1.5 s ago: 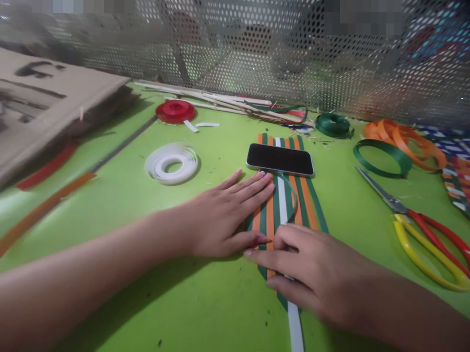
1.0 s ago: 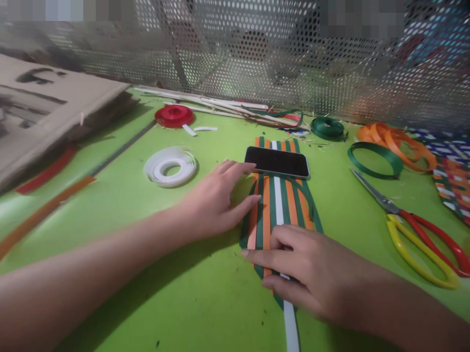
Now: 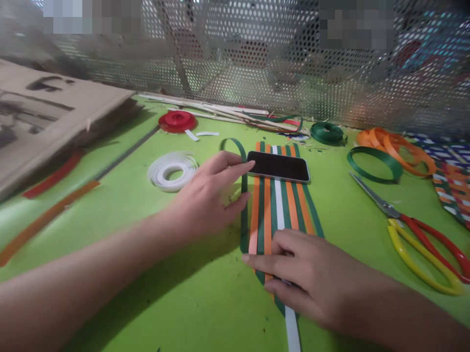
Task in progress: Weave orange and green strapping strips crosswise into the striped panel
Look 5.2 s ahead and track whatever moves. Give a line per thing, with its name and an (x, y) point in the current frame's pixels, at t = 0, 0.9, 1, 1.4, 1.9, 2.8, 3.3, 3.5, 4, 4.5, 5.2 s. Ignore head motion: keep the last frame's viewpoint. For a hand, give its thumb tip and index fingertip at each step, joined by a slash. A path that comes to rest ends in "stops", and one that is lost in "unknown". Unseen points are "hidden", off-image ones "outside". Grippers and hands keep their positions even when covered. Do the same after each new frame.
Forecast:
green strapping strip: (245, 188) (244, 194) (245, 194) (246, 195) (246, 195) (247, 196) (250, 197) stops
left hand: (248, 190)/(257, 166) (258, 197)/(246, 155) (260, 198)/(248, 155) (261, 182)/(255, 147) (263, 180)/(254, 153) (265, 180)/(256, 154) (265, 174)/(258, 149) (263, 174)/(259, 148) (263, 175)/(259, 148) (262, 174)/(260, 148) (260, 182)/(261, 165)

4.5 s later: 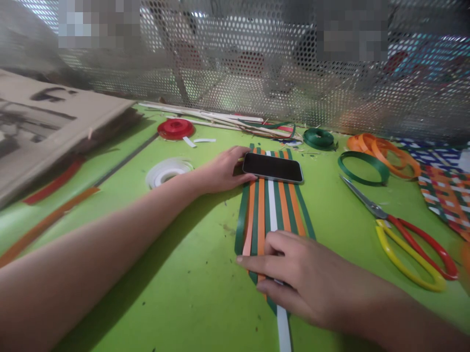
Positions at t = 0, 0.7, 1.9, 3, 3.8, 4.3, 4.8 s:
left hand: (256, 178)/(254, 154) (254, 186)/(255, 170) (239, 245)/(255, 197) (246, 249)/(258, 204) (249, 245)/(258, 202) (235, 259)/(247, 262) (243, 253)/(246, 261)
right hand: (258, 283)/(237, 265) (259, 285)/(237, 266) (260, 288)/(240, 273) (268, 300)/(245, 273) (263, 301)/(243, 274) (264, 301)/(244, 271) (266, 290)/(248, 277)

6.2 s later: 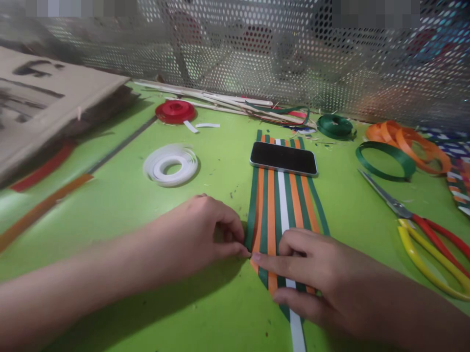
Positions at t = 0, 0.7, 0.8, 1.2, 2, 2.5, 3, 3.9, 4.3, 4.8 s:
left hand: (242, 250)/(235, 251) (245, 243)/(237, 255) (247, 242)/(239, 255) (248, 243)/(238, 258) (248, 241)/(249, 245) (247, 248)/(256, 258) (248, 253)/(250, 253) (250, 252)/(260, 249) (259, 251)/(263, 209) (262, 253)/(261, 195)
right hand: (277, 295)/(254, 273) (278, 299)/(256, 278) (278, 298)/(256, 276) (279, 295)/(253, 270) (273, 286)/(257, 278) (275, 291)/(251, 269) (278, 293)/(252, 261) (275, 289)/(252, 256) (274, 286)/(253, 247) (277, 279)/(256, 233)

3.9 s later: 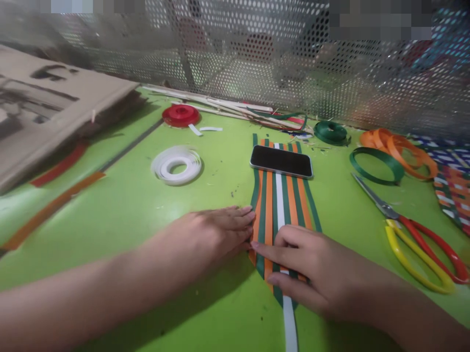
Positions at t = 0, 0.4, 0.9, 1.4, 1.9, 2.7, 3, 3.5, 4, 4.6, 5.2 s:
left hand: (249, 245)/(258, 244) (257, 246)/(261, 208) (259, 247)/(260, 195) (259, 246)/(261, 190) (251, 251)/(262, 189) (258, 236)/(263, 186) (263, 246)/(262, 186) (262, 242)/(262, 185) (265, 265)/(260, 185) (276, 289)/(276, 208) (267, 268)/(277, 211)
right hand: (270, 279)/(251, 251) (270, 277)/(251, 242) (273, 270)/(254, 229) (308, 245)/(297, 199) (302, 260)/(291, 212) (303, 259)/(295, 213) (303, 259)/(295, 212) (302, 259)/(294, 212) (303, 259)/(295, 212) (301, 291)/(294, 215) (287, 287)/(286, 214)

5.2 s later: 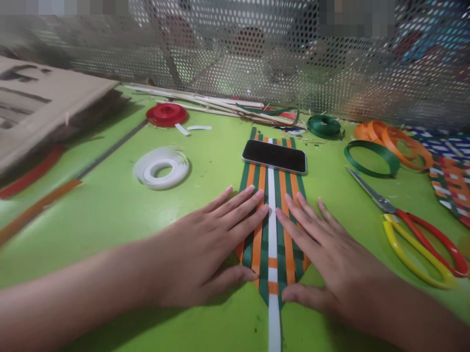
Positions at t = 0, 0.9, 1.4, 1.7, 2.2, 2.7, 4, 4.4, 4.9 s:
left hand: (259, 275)/(270, 211) (249, 279)/(255, 214) (252, 288)/(257, 216) (254, 275)/(256, 216) (248, 241)/(260, 201) (248, 240)/(263, 202) (246, 235)/(265, 202) (250, 245)/(266, 203) (250, 249)/(266, 203)
right hand: (283, 291)/(279, 215) (310, 256)/(292, 221) (292, 268)/(279, 246) (288, 263)/(279, 249) (288, 260)/(278, 249) (278, 270)/(267, 246) (312, 237)/(297, 233) (300, 255)/(284, 246) (288, 261)/(279, 255)

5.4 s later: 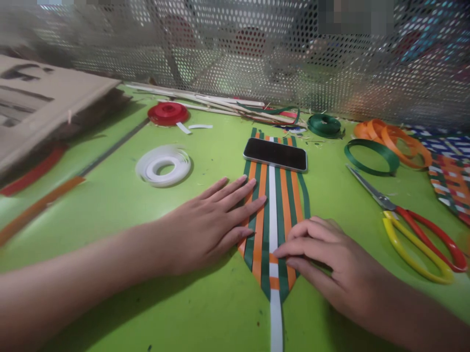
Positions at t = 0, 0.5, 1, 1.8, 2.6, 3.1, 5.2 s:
left hand: (249, 234)/(267, 200) (249, 232)/(267, 200) (249, 231)/(267, 200) (234, 189)/(243, 179) (246, 204)/(238, 211) (247, 212)/(218, 230) unknown
right hand: (289, 257)/(274, 257) (287, 260)/(270, 246) (288, 259)/(267, 248) (327, 221)/(312, 214) (315, 243)/(302, 227) (316, 246)/(298, 228) (313, 246)/(295, 228)

